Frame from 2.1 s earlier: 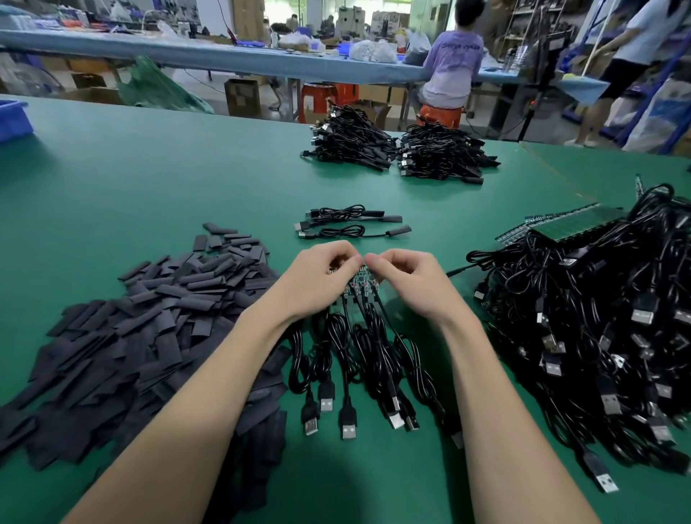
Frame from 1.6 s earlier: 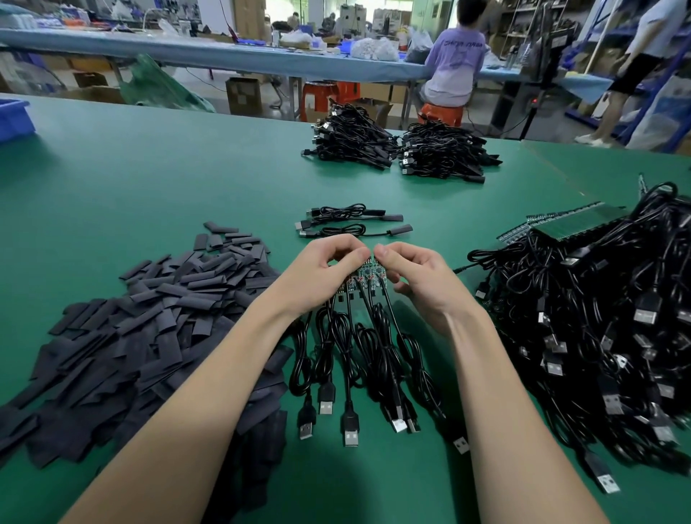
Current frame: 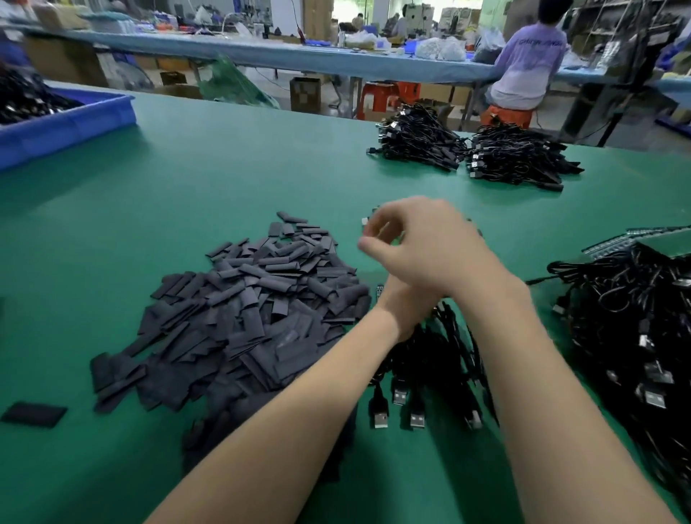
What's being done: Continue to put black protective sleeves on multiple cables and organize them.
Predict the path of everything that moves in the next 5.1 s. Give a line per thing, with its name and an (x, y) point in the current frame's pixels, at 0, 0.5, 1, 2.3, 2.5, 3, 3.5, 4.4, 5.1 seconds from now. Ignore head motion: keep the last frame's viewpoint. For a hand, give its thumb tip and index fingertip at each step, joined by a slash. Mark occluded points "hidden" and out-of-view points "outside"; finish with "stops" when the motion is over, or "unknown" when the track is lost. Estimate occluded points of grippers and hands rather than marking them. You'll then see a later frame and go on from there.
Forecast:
coiled black USB cable: hidden hidden (477, 351) (475, 361) (474, 358) (474, 344) (471, 337) (484, 255) (435, 212)
black protective sleeve: hidden hidden (439, 219) (501, 241) (488, 249) (473, 251) (472, 250) (502, 164) (454, 215)
right hand: (357, 241)/(366, 245) (324, 280)/(325, 263) (423, 224)/(438, 223) (482, 238)/(485, 238) (475, 244)/(473, 245) (470, 242)/(469, 249) (480, 237)/(478, 231) (549, 219)/(542, 219) (441, 275)/(442, 283)

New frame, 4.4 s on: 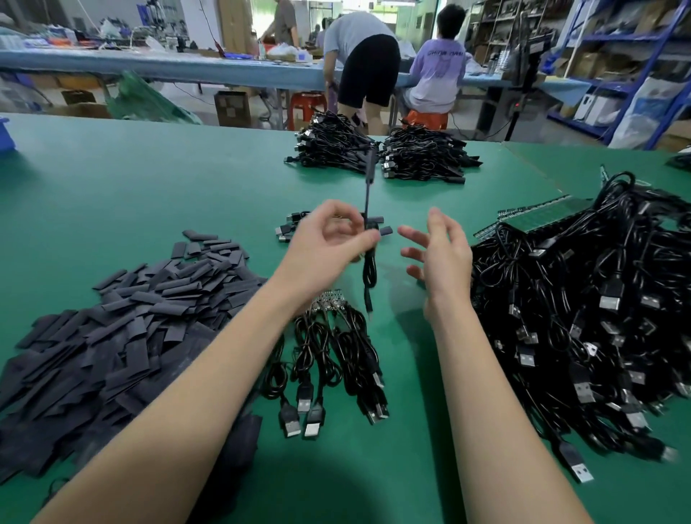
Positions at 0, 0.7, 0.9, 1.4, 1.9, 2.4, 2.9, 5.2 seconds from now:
coiled black USB cable: (369, 251) (335, 214) (313, 218) stops
coiled black USB cable: hidden hidden hidden (375, 354) (378, 332) (379, 331) (381, 330) hidden
black protective sleeve: (371, 163) (353, 216) (346, 217) (346, 217) (346, 217) (346, 217) (346, 217) hidden
left hand: (378, 235)/(364, 225) (328, 222)/(326, 216) (325, 273)/(326, 273) (332, 262)/(331, 271) (337, 248)/(342, 257) (336, 247)/(343, 256) (346, 247)/(352, 255) unknown
right hand: (432, 210)/(428, 210) (350, 275)/(351, 283) (345, 282)/(345, 289) (335, 257)/(343, 276) (345, 247)/(344, 256) (344, 241)/(340, 247) (352, 238)/(339, 246) (237, 281)/(229, 278)

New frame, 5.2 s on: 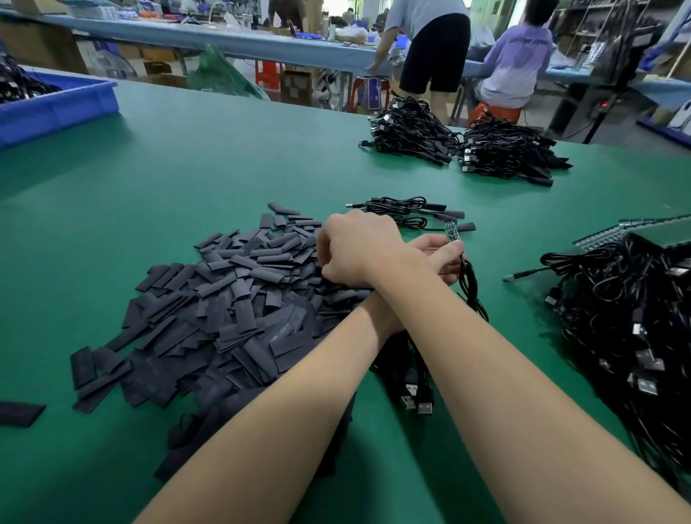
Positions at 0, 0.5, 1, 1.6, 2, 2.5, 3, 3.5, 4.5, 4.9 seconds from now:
black protective sleeve: hidden hidden (492, 194) (496, 218) (500, 218) (509, 220) (501, 228) (490, 236) (471, 234) (464, 234)
right hand: (329, 258)/(319, 254) (329, 257)/(319, 257) (478, 193)/(480, 184) (482, 218)/(483, 215) (487, 215)/(491, 212) (496, 218)/(498, 213) (492, 225)/(490, 220) (481, 232)/(477, 232) (471, 228)/(476, 216) (463, 232)/(467, 218)

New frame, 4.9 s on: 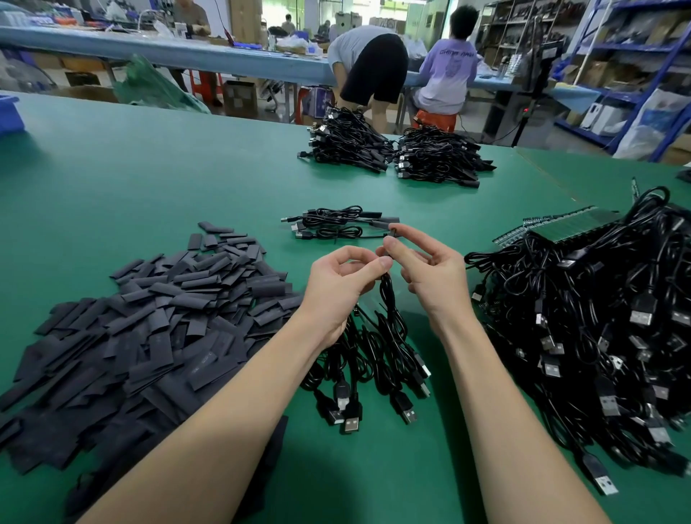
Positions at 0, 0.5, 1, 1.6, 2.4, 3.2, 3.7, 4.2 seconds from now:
circuit board strip with black USB cables: (352, 359) (352, 359) (352, 359) (347, 348) (351, 336) (350, 357) stops
coiled black USB cable: (393, 316) (397, 262) (358, 218) (339, 222) stops
coiled black USB cable: hidden (396, 351) (396, 351) (396, 351) (403, 333) (401, 324) stops
coiled black USB cable: hidden hidden (379, 361) (379, 361) (381, 345) hidden hidden hidden
black protective sleeve: (389, 242) (432, 208) (389, 221) (389, 223) hidden hidden hidden hidden
left hand: (389, 262)/(378, 263) (402, 259)/(391, 245) (348, 215)/(353, 210) (342, 252)/(343, 252) (366, 248)/(371, 250) (384, 267)/(378, 260) unknown
right hand: (387, 241)/(391, 226) (436, 208)/(444, 199) (389, 252)/(386, 252) (349, 281)/(356, 282) (368, 248)/(359, 256) (382, 215)/(390, 221) (257, 295)/(247, 295) (370, 219)/(382, 221)

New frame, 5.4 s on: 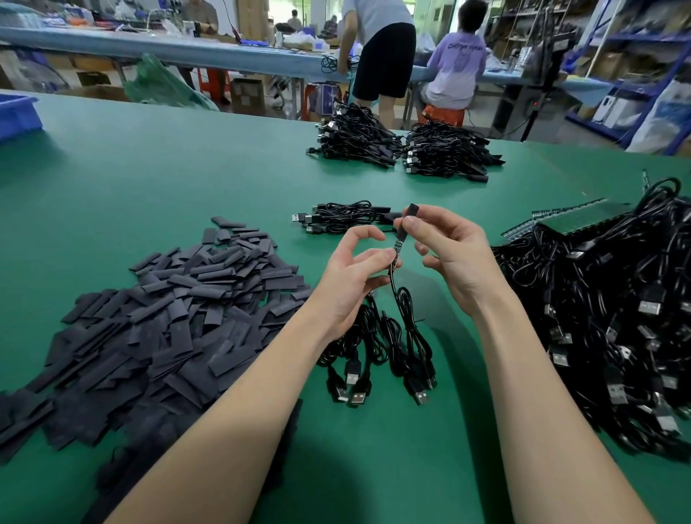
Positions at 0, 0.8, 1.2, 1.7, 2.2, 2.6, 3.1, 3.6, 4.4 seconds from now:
coiled black USB cable: (410, 324) (409, 327) (411, 324) (409, 318) (406, 312) (405, 307) (405, 309) (408, 228) (358, 215)
black protective sleeve: (407, 219) (412, 234) (411, 234) (420, 236) (403, 240) (400, 239) (397, 240) (446, 193) (398, 216)
left hand: (394, 253)/(385, 240) (396, 256)/(386, 244) (396, 248)/(390, 242) (406, 268)/(399, 256) (398, 262)/(382, 255) (396, 257)/(377, 257) (394, 255)/(379, 256) (402, 248)/(391, 229) (355, 220)/(357, 222)
right hand: (407, 219)/(405, 215) (411, 241)/(404, 228) (410, 237)/(402, 229) (414, 235)/(414, 238) (400, 239)/(405, 221) (399, 239)/(402, 221) (394, 238)/(396, 221) (452, 196)/(456, 194) (376, 265)/(370, 267)

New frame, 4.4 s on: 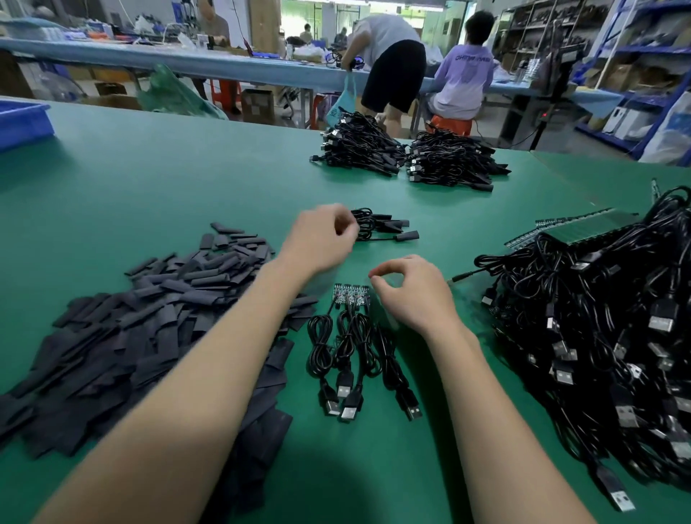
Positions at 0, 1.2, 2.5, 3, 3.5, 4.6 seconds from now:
circuit board strip with black USB cables: (351, 344) (350, 339) (351, 359) stops
coiled black USB cable: (388, 357) (404, 357) (410, 333) (409, 334) (407, 334) (380, 337)
black protective sleeve: hidden hidden hidden hidden (414, 210) (412, 240)
left hand: (353, 226)/(356, 228) (380, 256)/(384, 254) (394, 273)/(393, 261) unknown
right hand: (374, 273)/(368, 275) (380, 242)/(373, 245) (350, 237)/(349, 234) (306, 288)/(291, 280) (407, 213)/(412, 202) (409, 244)/(407, 233)

